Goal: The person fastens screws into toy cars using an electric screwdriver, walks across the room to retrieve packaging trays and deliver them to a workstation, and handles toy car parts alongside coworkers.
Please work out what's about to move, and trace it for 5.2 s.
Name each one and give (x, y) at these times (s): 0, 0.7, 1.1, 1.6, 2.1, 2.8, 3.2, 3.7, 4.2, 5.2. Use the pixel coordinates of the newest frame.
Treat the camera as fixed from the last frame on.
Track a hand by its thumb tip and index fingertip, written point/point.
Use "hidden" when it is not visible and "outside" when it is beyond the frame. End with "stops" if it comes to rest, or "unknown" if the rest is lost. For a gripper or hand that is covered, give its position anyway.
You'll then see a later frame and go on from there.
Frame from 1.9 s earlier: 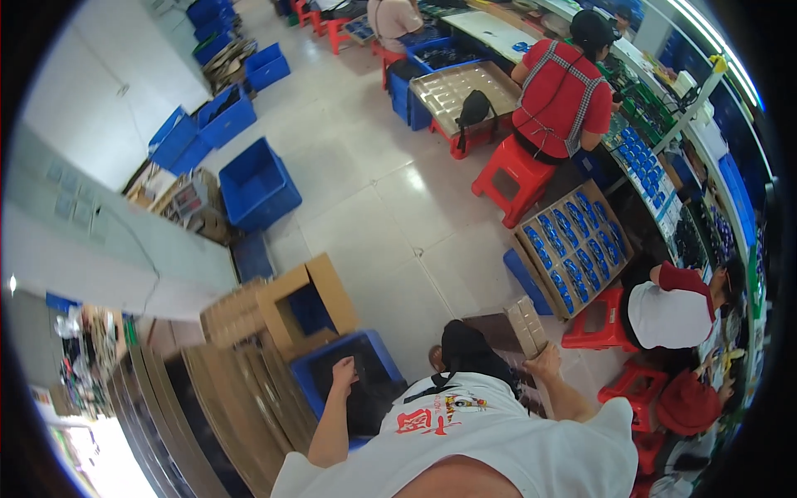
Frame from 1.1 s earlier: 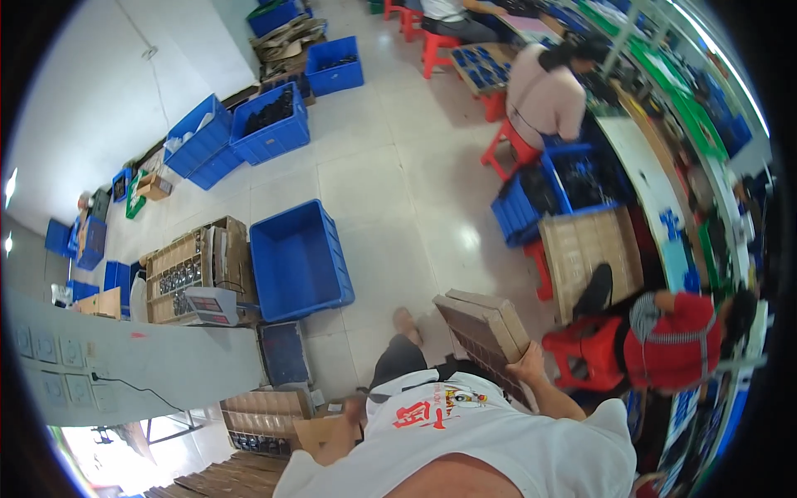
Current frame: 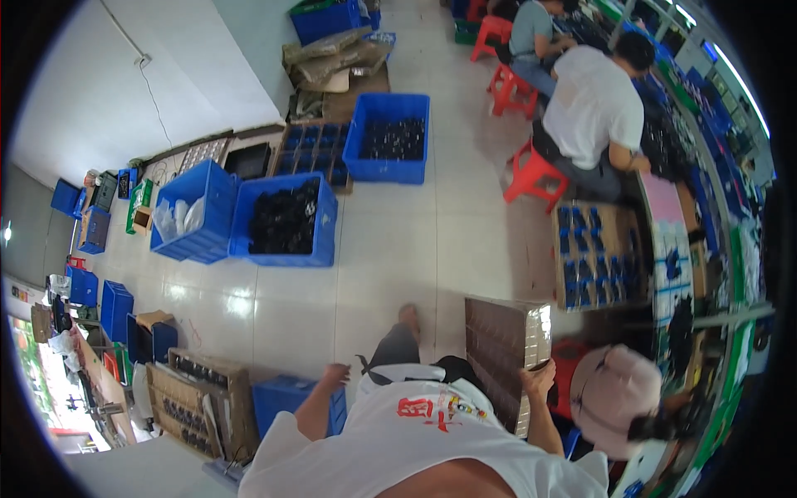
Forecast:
stack of brown packaging trays: (504, 355) (491, 149) (460, 86) (433, 45) (430, 24) (431, 37) (427, 29) (427, 31) (428, 33) (430, 24)
left hand: (345, 371)/(345, 373) (407, 162)/(404, 167) (432, 90)/(429, 101) (417, 37)/(424, 43) (407, 16)/(412, 21) (407, 9)/(407, 20) (410, 3)/(407, 12) (412, 5)/(413, 11) (411, 5)/(415, 9) outside/(420, 5)
right hand: (524, 369)/(549, 357) (522, 99)/(544, 93) (494, 20)/(507, 18) outside outside (474, 8)/(473, 17) (473, 15)/(471, 24) (477, 22)/(476, 29) (467, 20)/(465, 24) (489, 31)/(488, 35)

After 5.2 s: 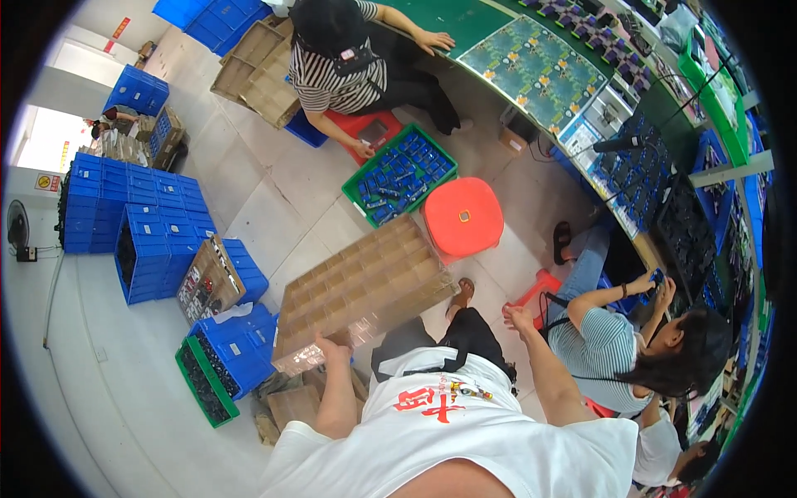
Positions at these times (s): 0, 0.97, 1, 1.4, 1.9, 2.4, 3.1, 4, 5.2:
stack of brown packaging trays: (361, 293) (402, 271) (402, 269) (395, 225) (488, 177) stops
left hand: (321, 326)/(330, 321) (320, 305)/(333, 298) (320, 303)/(334, 297) (330, 276)/(343, 267) (380, 281)/(376, 290) (367, 252)/(368, 258) (435, 206)/(435, 214) (411, 248)/(409, 251) (393, 236)/(391, 240)
right hand: (504, 305)/(505, 310) (519, 307)/(518, 311) (520, 308)/(518, 312) (521, 313)/(518, 318) (502, 310)/(501, 315) (474, 306)/(469, 311) (496, 302)/(495, 304) (503, 310)/(500, 314) (744, 214)/(728, 162)

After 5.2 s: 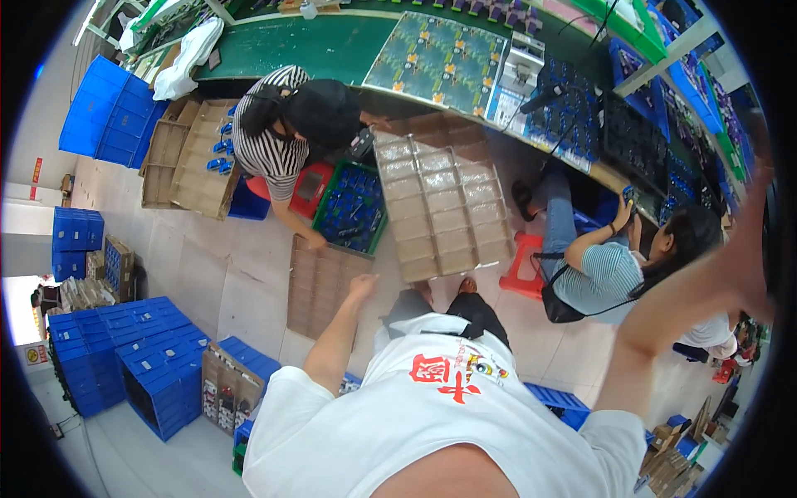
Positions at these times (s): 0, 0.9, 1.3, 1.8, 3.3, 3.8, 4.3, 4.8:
left hand: (378, 276)/(377, 279) (372, 290)/(371, 292) (376, 286)/(376, 288) (371, 288)/(370, 290) (372, 290)/(371, 293) (374, 289)/(374, 291) (373, 291)/(372, 294) (378, 299)/(376, 301)
right hand: (698, 165)/(673, 126) (687, 120)/(650, 90) (735, 172)/(704, 133) (537, 236)/(522, 243) (497, 282)/(492, 292) (500, 289)/(494, 299) (500, 296)/(494, 305) (495, 297)/(489, 308)

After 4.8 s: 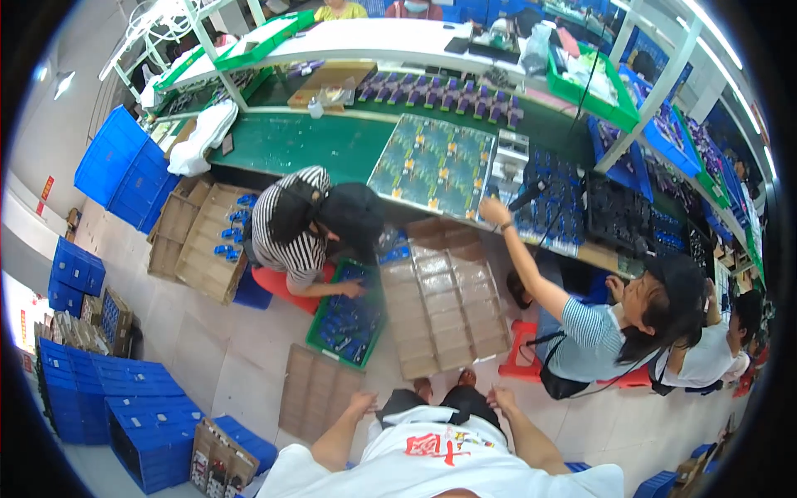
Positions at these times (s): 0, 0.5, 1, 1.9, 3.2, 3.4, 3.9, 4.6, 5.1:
left hand: (378, 389)/(376, 391) (384, 393)/(382, 395) (383, 390)/(382, 393) (393, 389)/(389, 392) (406, 379)/(402, 382) (396, 375)/(392, 377) (392, 404)/(392, 409) (415, 398)/(415, 403) (408, 403)/(407, 407)
right hand: (492, 381)/(488, 391) (494, 372)/(489, 383) (493, 372)/(487, 383) (508, 369)/(500, 380) (514, 342)/(508, 355) (521, 297)/(514, 305) (525, 233)/(519, 236) (517, 214)/(516, 228) (521, 214)/(519, 227)

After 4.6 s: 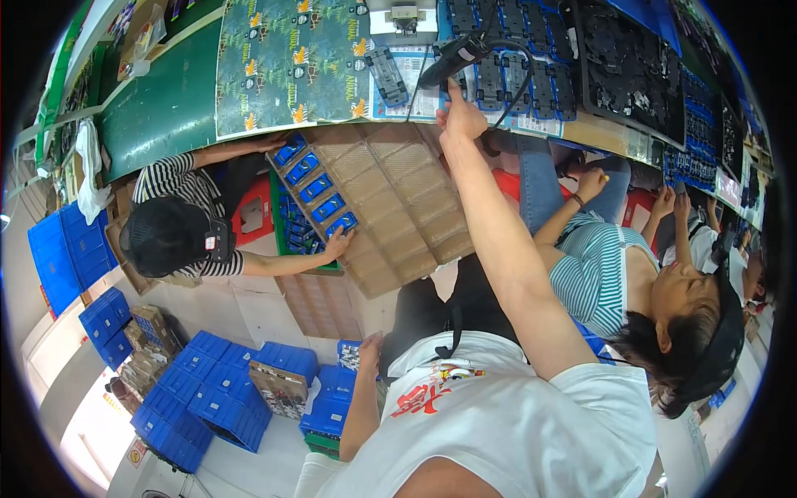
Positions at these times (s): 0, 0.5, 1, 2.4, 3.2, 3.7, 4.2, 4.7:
blue toy car with black base: (455, 85) (453, 87) (467, 122) (498, 253) (533, 250) (504, 275) (482, 343) (566, 373)
blue toy car with black base: (387, 77) (387, 77) (387, 77) (503, 169) (545, 182) (519, 194) (449, 251) (521, 321)
left hand: (380, 333)/(383, 333) (377, 336)/(379, 335) (381, 170)/(379, 167) (498, 158)/(498, 150) (538, 172)/(536, 162) (510, 182)/(510, 172) (448, 241)/(448, 232) (516, 323)/(512, 316)
right hand: (448, 84)/(454, 102) (455, 84)/(457, 103) (481, 137)/(482, 143) (502, 267)/(506, 270) (513, 257)/(528, 247) (486, 282)/(501, 273) (467, 347)/(481, 335) (556, 377)/(561, 372)

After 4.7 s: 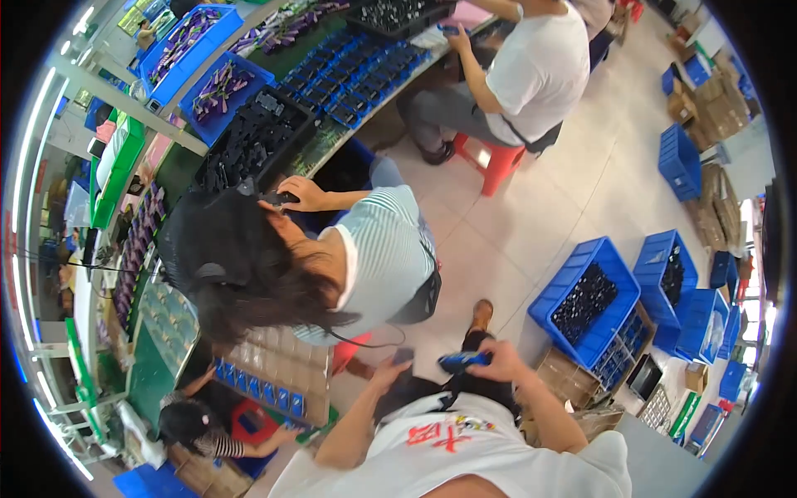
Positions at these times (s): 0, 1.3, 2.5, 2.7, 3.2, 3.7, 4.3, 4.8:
blue toy car with black base: (464, 361) (455, 87) (443, 52) (449, 53) (442, 53) (441, 67) (440, 77) (446, 81)
blue toy car with black base: (402, 359) (425, 161) (412, 161) (410, 151) (412, 145) (416, 163) (415, 173) (413, 172)
left hand: (410, 362)/(410, 359) (434, 167)/(431, 168) (421, 172)/(417, 174) (418, 164)/(414, 165) (417, 156)/(414, 160) (425, 173)/(421, 173) (426, 179)/(423, 182) (423, 178)/(421, 181)
right hand: (472, 372)/(484, 360) (457, 76)/(442, 86) (439, 50)/(442, 54) (443, 51)/(447, 55) (436, 50)/(441, 55) (434, 67)/(441, 70) (432, 79)/(440, 82) (433, 84)/(441, 88)

